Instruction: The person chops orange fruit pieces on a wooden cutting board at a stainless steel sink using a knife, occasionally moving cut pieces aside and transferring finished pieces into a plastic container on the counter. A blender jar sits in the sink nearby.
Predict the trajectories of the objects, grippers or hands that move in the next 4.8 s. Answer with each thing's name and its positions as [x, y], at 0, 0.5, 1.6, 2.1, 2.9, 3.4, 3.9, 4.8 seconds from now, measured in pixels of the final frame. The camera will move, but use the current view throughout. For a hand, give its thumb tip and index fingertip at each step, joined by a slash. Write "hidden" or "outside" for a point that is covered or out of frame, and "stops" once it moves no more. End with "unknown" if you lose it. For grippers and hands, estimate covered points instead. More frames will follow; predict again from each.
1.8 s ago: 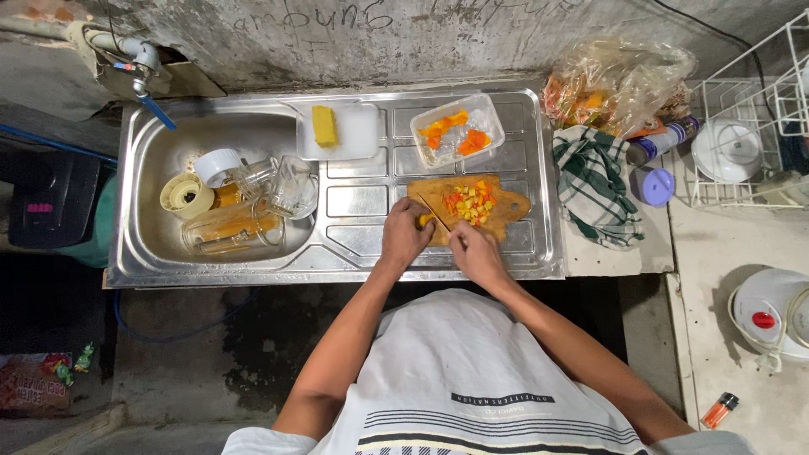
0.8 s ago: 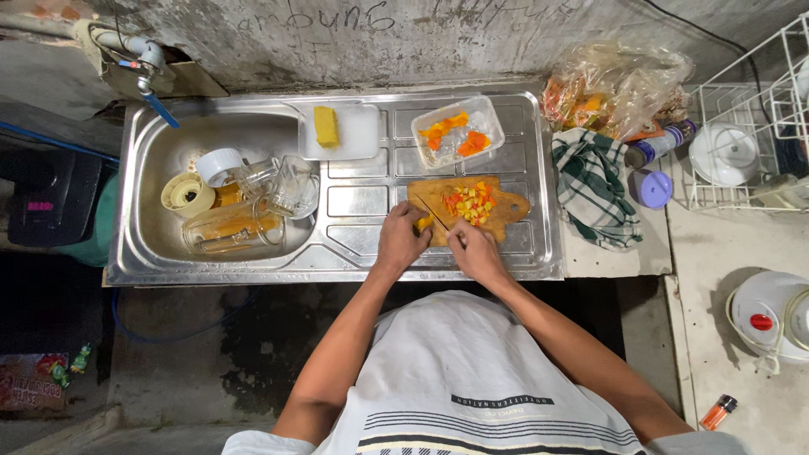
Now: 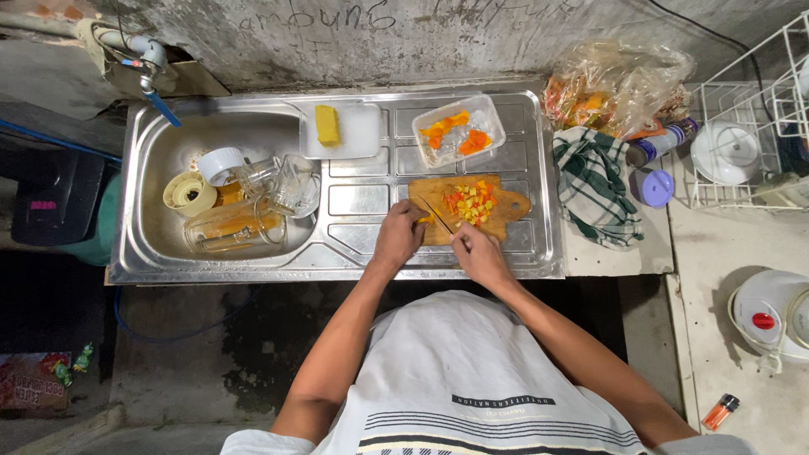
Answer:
right hand: [453, 237]/[457, 238] [449, 233]/[454, 236] [453, 233]/[459, 238] [454, 239]/[459, 240] [460, 251]/[464, 252] [448, 237]/[454, 240] [458, 245]/[465, 247] [450, 241]/[456, 241]

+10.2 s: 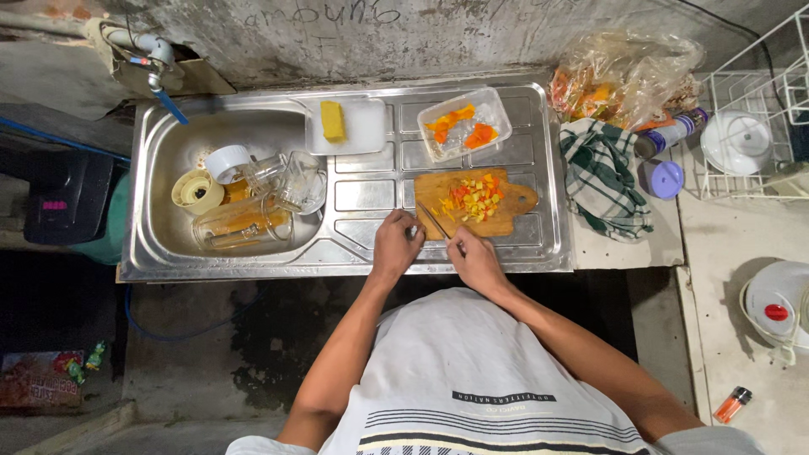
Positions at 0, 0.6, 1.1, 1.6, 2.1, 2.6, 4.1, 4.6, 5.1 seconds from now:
small kitchen knife: [442, 230] [468, 211] [482, 207] [490, 185] [490, 185] [468, 207] [449, 225] [449, 226] [443, 221]
orange fruit strip: [440, 135] [440, 135] [440, 135] [435, 155] [430, 175] [425, 197] [431, 219] stops
left hand: [422, 230]/[419, 224] [417, 226]/[417, 217] [431, 173]/[428, 158] [438, 135]/[437, 129] [441, 141]/[441, 141] [426, 197]/[421, 192] [435, 226]/[432, 215] stops
right hand: [449, 243]/[455, 245] [477, 228]/[481, 235] [490, 222]/[493, 230] [498, 200]/[501, 208] [500, 202]/[502, 209] [477, 221]/[481, 229] [457, 238]/[462, 243] [458, 241]/[465, 246] [452, 234]/[457, 239]

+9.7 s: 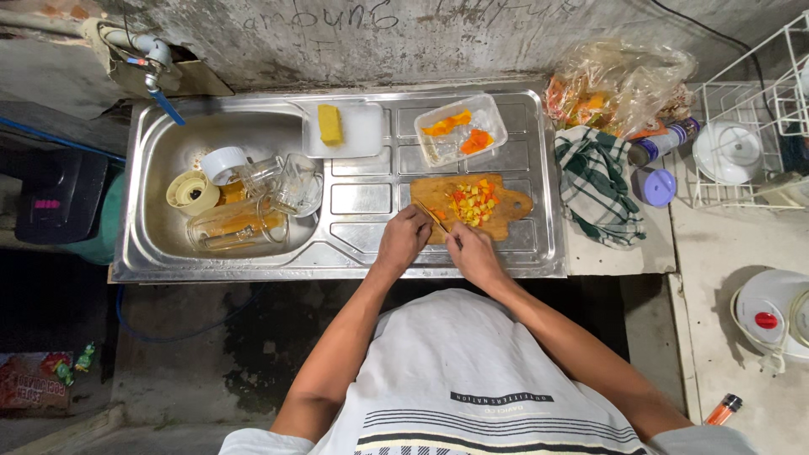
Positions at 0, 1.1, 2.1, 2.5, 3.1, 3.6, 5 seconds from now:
small kitchen knife: [441, 226] [459, 228] [464, 218] [481, 227] [500, 233] [473, 216] [528, 195]
red-orange fruit piece: [469, 147] [469, 147] [469, 147] [469, 147] [469, 147] [469, 147] [481, 136]
left hand: [428, 226]/[430, 222] [439, 222]/[437, 219] [434, 236]/[437, 211] [458, 253]/[478, 222] [451, 237]/[470, 207] [454, 248]/[475, 208] [480, 146]/[475, 138]
right hand: [448, 235]/[456, 237] [467, 238]/[474, 242] [473, 234]/[479, 232] [490, 243]/[494, 234] [524, 252]/[525, 247] [489, 233]/[492, 223] [541, 212]/[540, 209]

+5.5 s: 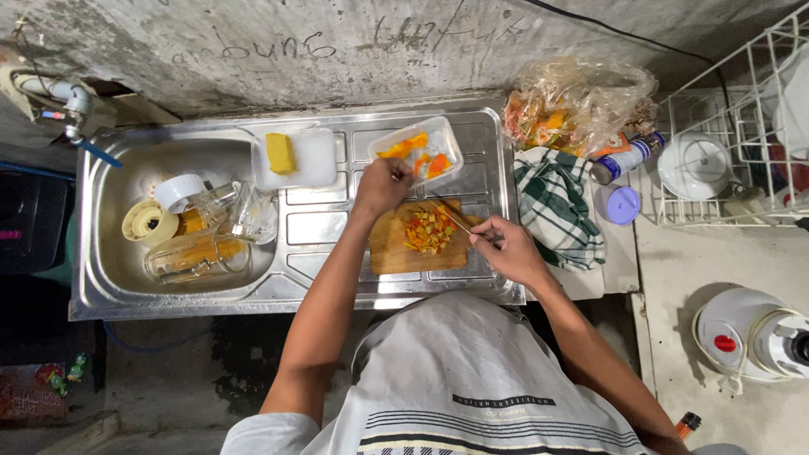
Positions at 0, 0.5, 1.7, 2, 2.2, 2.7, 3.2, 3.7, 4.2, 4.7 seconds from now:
small kitchen knife: [461, 222] [418, 258] [396, 255] [400, 264] [399, 264] [396, 247] [402, 264] [396, 248] [400, 263] [394, 250]
red-orange fruit piece: [399, 176] [377, 253] [365, 257] stops
left hand: [411, 178]/[409, 177] [377, 255]/[378, 251] stops
right hand: [473, 238]/[473, 234] [429, 272]/[429, 266] [404, 269]/[406, 264] [409, 277]/[412, 277] [411, 279]/[415, 277] [406, 263]/[408, 262] [412, 280]/[418, 279] [406, 263]/[408, 262] [410, 276]/[414, 276] [402, 263]/[407, 263]

